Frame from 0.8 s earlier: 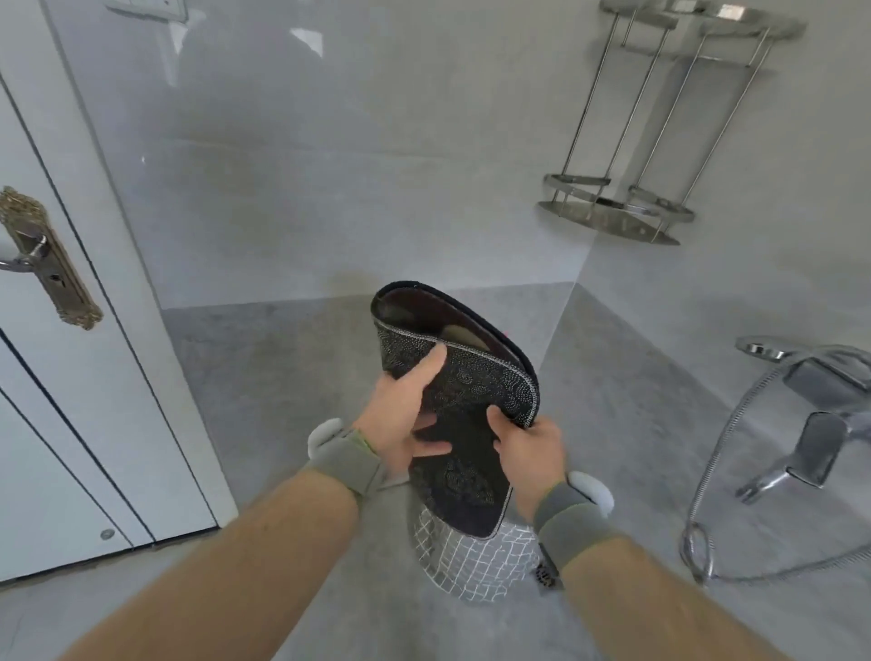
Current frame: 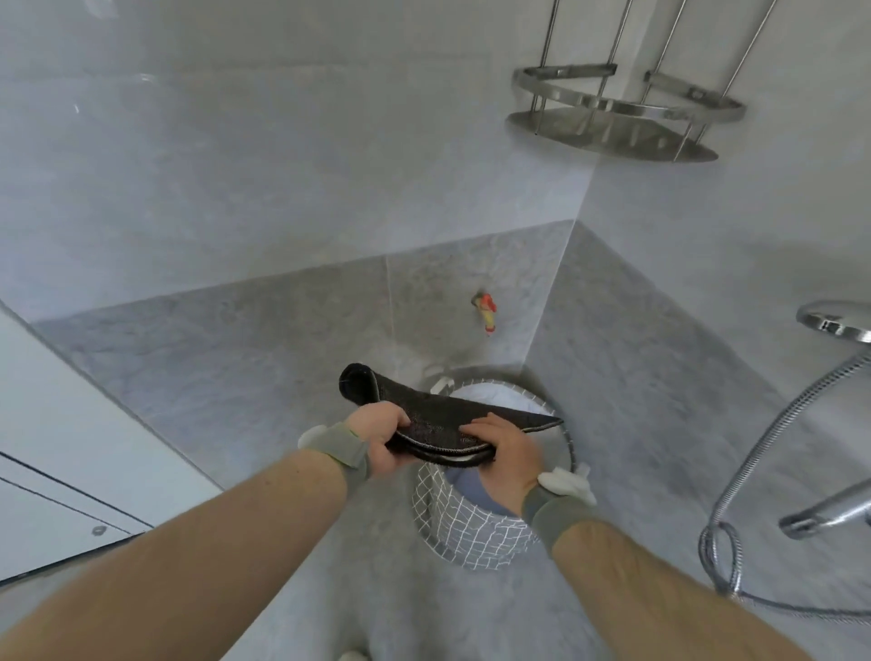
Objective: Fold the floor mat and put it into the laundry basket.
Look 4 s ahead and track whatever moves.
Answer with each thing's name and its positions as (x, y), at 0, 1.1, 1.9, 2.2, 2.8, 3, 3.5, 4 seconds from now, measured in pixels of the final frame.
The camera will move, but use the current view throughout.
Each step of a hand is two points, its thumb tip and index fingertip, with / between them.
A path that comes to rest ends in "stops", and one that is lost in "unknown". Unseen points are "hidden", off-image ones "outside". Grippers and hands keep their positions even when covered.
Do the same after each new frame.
dark patterned floor mat: (438, 418) (484, 440) (492, 447) (487, 449) (486, 458) (488, 459) (498, 443) (523, 436)
gray grid-pattern laundry basket: (483, 484) (483, 484) (504, 453) (497, 455) (478, 467) (466, 460) (458, 469) (475, 463)
left hand: (406, 428)/(410, 427) (467, 444)/(468, 424) (480, 462)/(477, 426) (477, 461)/(470, 431) (476, 462)/(465, 443) (478, 469)/(470, 447) (503, 454)/(492, 435) (537, 437)/(528, 430)
right hand: (478, 458)/(460, 434) (508, 466)/(505, 466) (549, 446)/(557, 442) (557, 439)/(562, 442) (548, 447)/(545, 446) (536, 439)/(527, 428) (531, 448)/(511, 429) (555, 439)/(543, 421)

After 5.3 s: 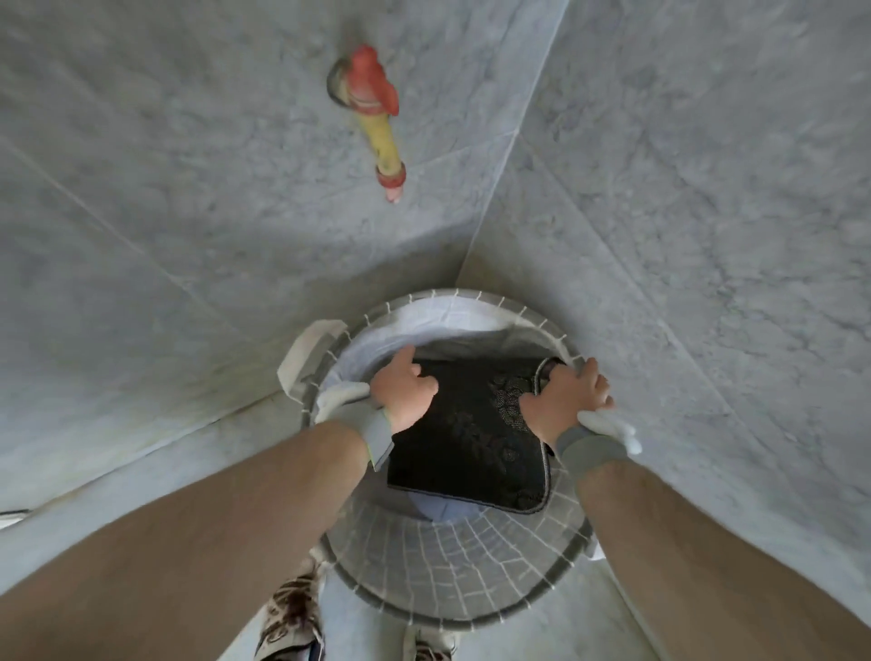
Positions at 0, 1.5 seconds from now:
dark patterned floor mat: (472, 433) (422, 426)
gray grid-pattern laundry basket: (449, 461) (455, 400)
left hand: (428, 384)/(416, 349) (313, 294)/(335, 253)
right hand: (525, 398)/(547, 391) (594, 388)/(596, 374)

